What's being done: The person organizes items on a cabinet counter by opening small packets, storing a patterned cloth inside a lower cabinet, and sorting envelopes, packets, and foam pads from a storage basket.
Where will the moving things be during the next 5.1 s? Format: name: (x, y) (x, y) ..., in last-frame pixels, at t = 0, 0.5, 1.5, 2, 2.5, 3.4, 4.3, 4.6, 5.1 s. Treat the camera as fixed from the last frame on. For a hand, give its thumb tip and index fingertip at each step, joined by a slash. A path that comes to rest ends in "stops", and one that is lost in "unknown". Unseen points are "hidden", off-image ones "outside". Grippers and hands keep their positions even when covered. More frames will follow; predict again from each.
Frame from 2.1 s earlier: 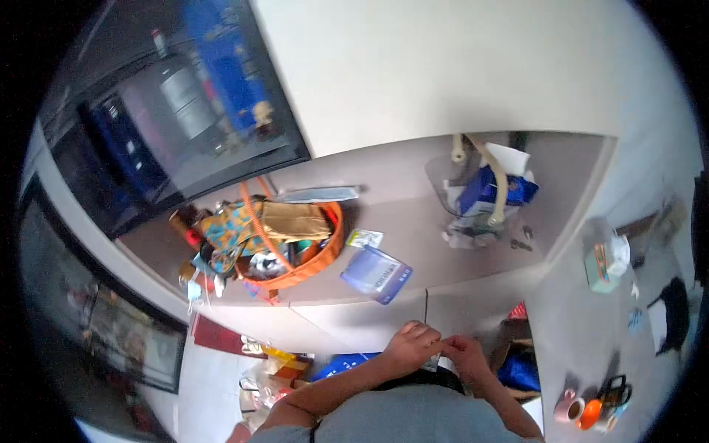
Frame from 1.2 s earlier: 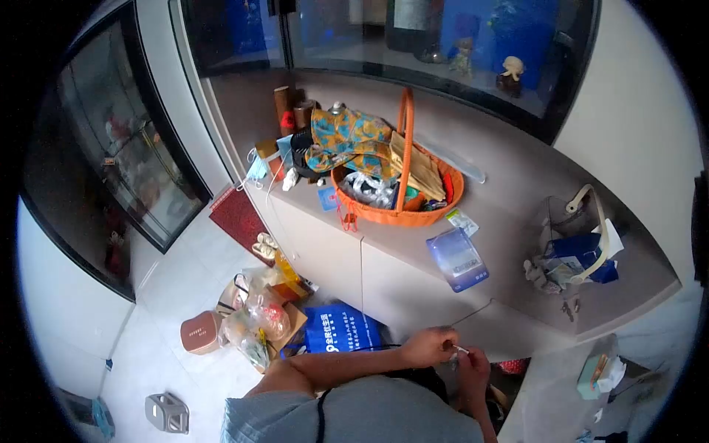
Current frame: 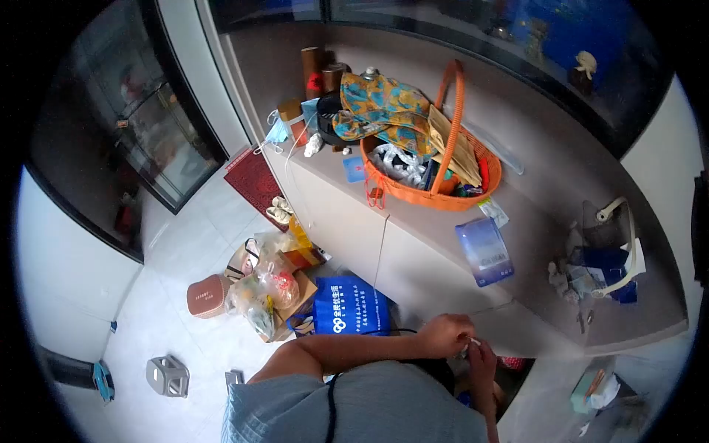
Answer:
small silvery-white packet: (471, 346) (467, 348) (469, 360) (470, 357) (471, 360) (474, 368) (512, 377) (532, 376) (538, 377)
blue and white card: (354, 168) (354, 168) (350, 189) (340, 185) (381, 177) (392, 174) hidden hidden hidden
left hand: (468, 341)/(468, 336) (467, 347)/(469, 340) (343, 203)/(352, 192) (326, 196)/(331, 187) (366, 182)/(365, 175) (395, 187)/(403, 179) (514, 377)/(517, 375) (531, 374)/(531, 371) (536, 374)/(536, 371)
right hand: (474, 345)/(469, 341) (465, 354)/(465, 349) (474, 360)/(468, 358) (476, 355)/(468, 357) (476, 361)/(470, 360) (478, 370)/(474, 366) (510, 382)/(506, 376) (531, 382)/(532, 376) (538, 381)/(538, 380)

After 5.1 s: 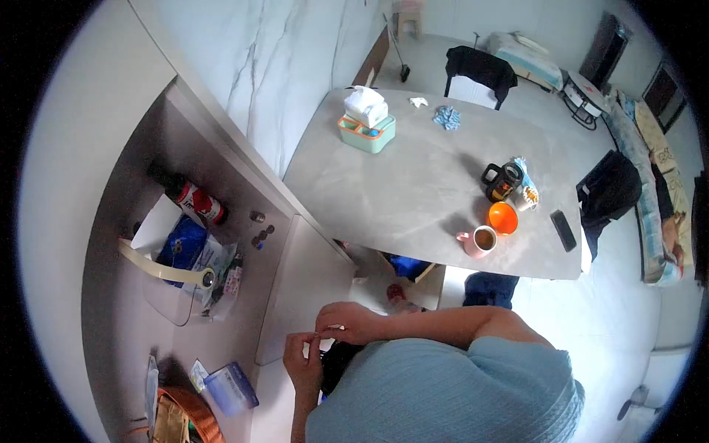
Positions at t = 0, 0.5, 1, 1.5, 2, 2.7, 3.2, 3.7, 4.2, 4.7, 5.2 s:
small silvery-white packet: (319, 337) (331, 276) (360, 177) (384, 132) (381, 122) (372, 129) (375, 132) hidden hidden hidden hidden
left hand: (316, 339)/(314, 340) (321, 281)/(318, 282) (315, 246)/(310, 236) (285, 254)/(272, 245) (292, 249)/(278, 242) (293, 248)/(277, 240) unknown
right hand: (324, 340)/(324, 334) (333, 277)/(330, 270) (365, 182)/(364, 179) (388, 132)/(390, 132) (384, 121)/(387, 121) (375, 130)/(379, 131) (379, 131)/(383, 131) (384, 148)/(385, 148) (373, 199)/(372, 197) (340, 277)/(339, 276) (311, 360)/(309, 357)

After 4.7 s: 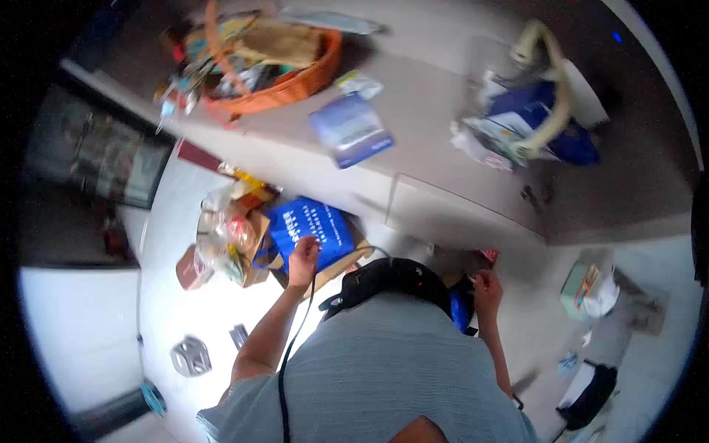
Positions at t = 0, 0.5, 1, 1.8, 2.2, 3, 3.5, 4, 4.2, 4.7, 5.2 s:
blue-purple flat pouch: (351, 131) (351, 131) (336, 128) (347, 121) (374, 127) (274, 119) stops
twine-tied brown envelope with red label: (277, 42) (277, 42) (277, 42) (277, 42) (277, 42) (277, 42) (282, 40) (310, 18) (363, 40) (394, 122) (392, 133)
plastic pack of blue face masks: (330, 21) (330, 21) (330, 21) (330, 21) (330, 21) (330, 21) (330, 21) (330, 21) (330, 21) (330, 21) (314, 18)
left hand: (314, 247)/(315, 240) (294, 317)/(296, 319) (289, 326)/(290, 330) (290, 314)/(290, 318) (289, 310)/(289, 314) (291, 312)/(291, 316) (292, 312)/(292, 315) (292, 309)/(291, 312) (291, 307)/(291, 311) (290, 302)/(289, 305) (287, 299)/(287, 302)
right hand: (479, 277)/(479, 274) (396, 239)/(398, 235) (336, 178)/(338, 147) (383, 160)/(380, 147) (422, 170)/(414, 149) (364, 93)/(368, 81) (281, 66)/(286, 35) (316, 31)/(322, 28) (373, 54)/(373, 47) (413, 123)/(431, 107) (344, 29)/(344, 10)

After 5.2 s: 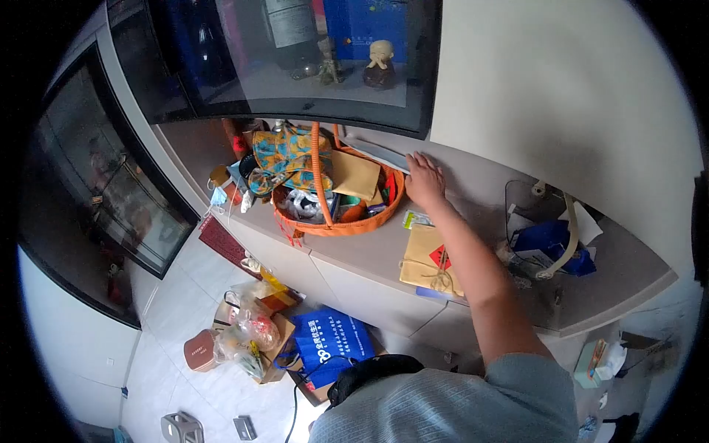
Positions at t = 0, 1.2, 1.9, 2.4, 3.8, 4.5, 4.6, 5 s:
plastic pack of blue face masks: (379, 154) (385, 305) (470, 206) (513, 235) (519, 209) stops
yellow and teal patterned cloth hat: (287, 159) (287, 159) (287, 159) (287, 159) (287, 159) (273, 302) (307, 307) (426, 278)
left hand: (321, 401)/(320, 403) (373, 316)/(373, 304) (466, 190)/(458, 177) (536, 204)/(533, 190) (285, 167)/(282, 151) (227, 272)/(231, 256) (256, 273)/(261, 259) (392, 245)/(395, 226)
right hand: (411, 174)/(411, 155) (432, 301)/(416, 301) (495, 336)/(489, 324) (518, 347)/(510, 340) (481, 338)/(478, 329) (448, 333)/(446, 314) (433, 339)/(432, 305) (446, 319)/(445, 300)

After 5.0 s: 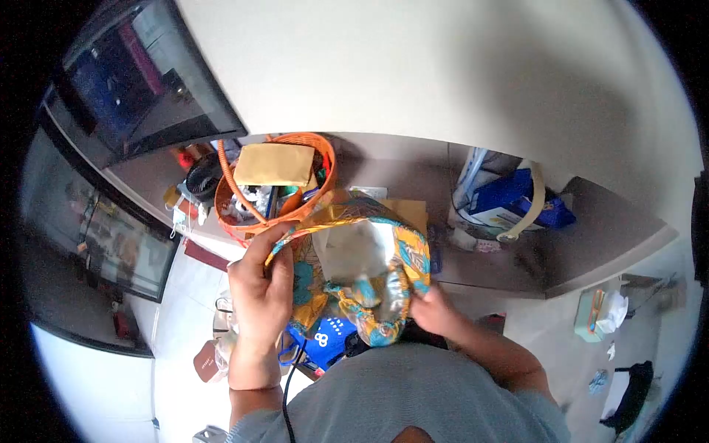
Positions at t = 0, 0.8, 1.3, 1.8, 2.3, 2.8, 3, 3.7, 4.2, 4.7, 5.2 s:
yellow and teal patterned cloth hat: (352, 266) (428, 267) (396, 269) (401, 278) (332, 302) (295, 309) (265, 321) (236, 247) (238, 231) hidden hidden
beige cabinet door: (213, 244) (213, 244) (213, 244) (213, 244) (183, 272) (143, 289) (139, 295) (153, 295) (158, 284) (186, 267) (219, 253)
left hand: (279, 247)/(281, 226) (364, 270)/(362, 239) (384, 324)/(391, 306) (260, 273)/(251, 270) (262, 243)/(263, 247) (231, 303)/(223, 296) (220, 315)/(214, 304) (210, 326)/(207, 314) (209, 325)/(205, 312) (246, 273)/(239, 273) (223, 252)/(216, 247)
right hand: (396, 303)/(393, 282) (466, 297)/(460, 286) (414, 312)/(404, 288) (431, 295)/(428, 285) (362, 325)/(358, 322) (314, 318)/(318, 315) (274, 315)/(281, 312) (247, 242)/(248, 239) (248, 237)/(252, 235) (293, 320)/(290, 318) (364, 320)/(361, 315)

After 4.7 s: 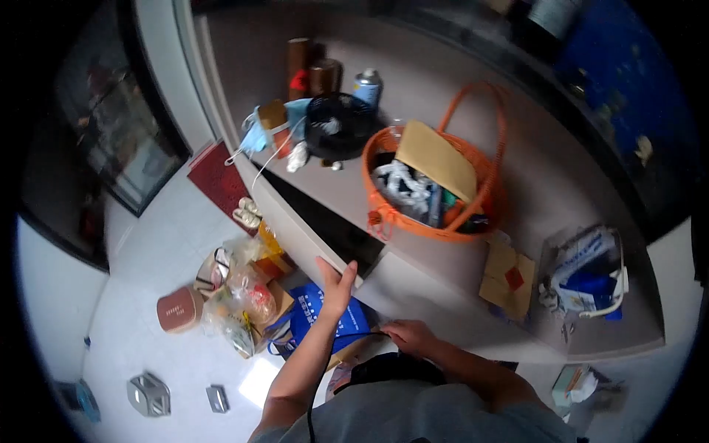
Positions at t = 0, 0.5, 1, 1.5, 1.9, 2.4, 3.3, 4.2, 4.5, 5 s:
plain brown envelope with red label: (438, 161) (438, 161) (450, 161) (283, 114) (501, 275) (520, 274) stops
beige cabinet door: (301, 236) (433, 259) stops
green crinkled packet: hidden hidden hidden (479, 175) (479, 175) (479, 175) hidden (474, 204) (497, 209) (497, 209)
left hand: (352, 264)/(323, 254) (339, 229)/(327, 216) (432, 155)/(440, 140) (248, 185)/(235, 169) (488, 283)/(488, 261) (517, 282)/(525, 273) (465, 177)/(468, 167) (457, 192)/(457, 170) (468, 176)/(474, 163) (493, 176)/(493, 167)
right hand: (389, 334)/(383, 329) (462, 349)/(458, 343) (495, 355)/(492, 347) (508, 343)/(507, 334) (531, 326)/(529, 318) (535, 337)/(532, 331) (531, 350)/(530, 345) (529, 353)/(525, 349) (530, 350)/(526, 346) (520, 347)/(519, 342)

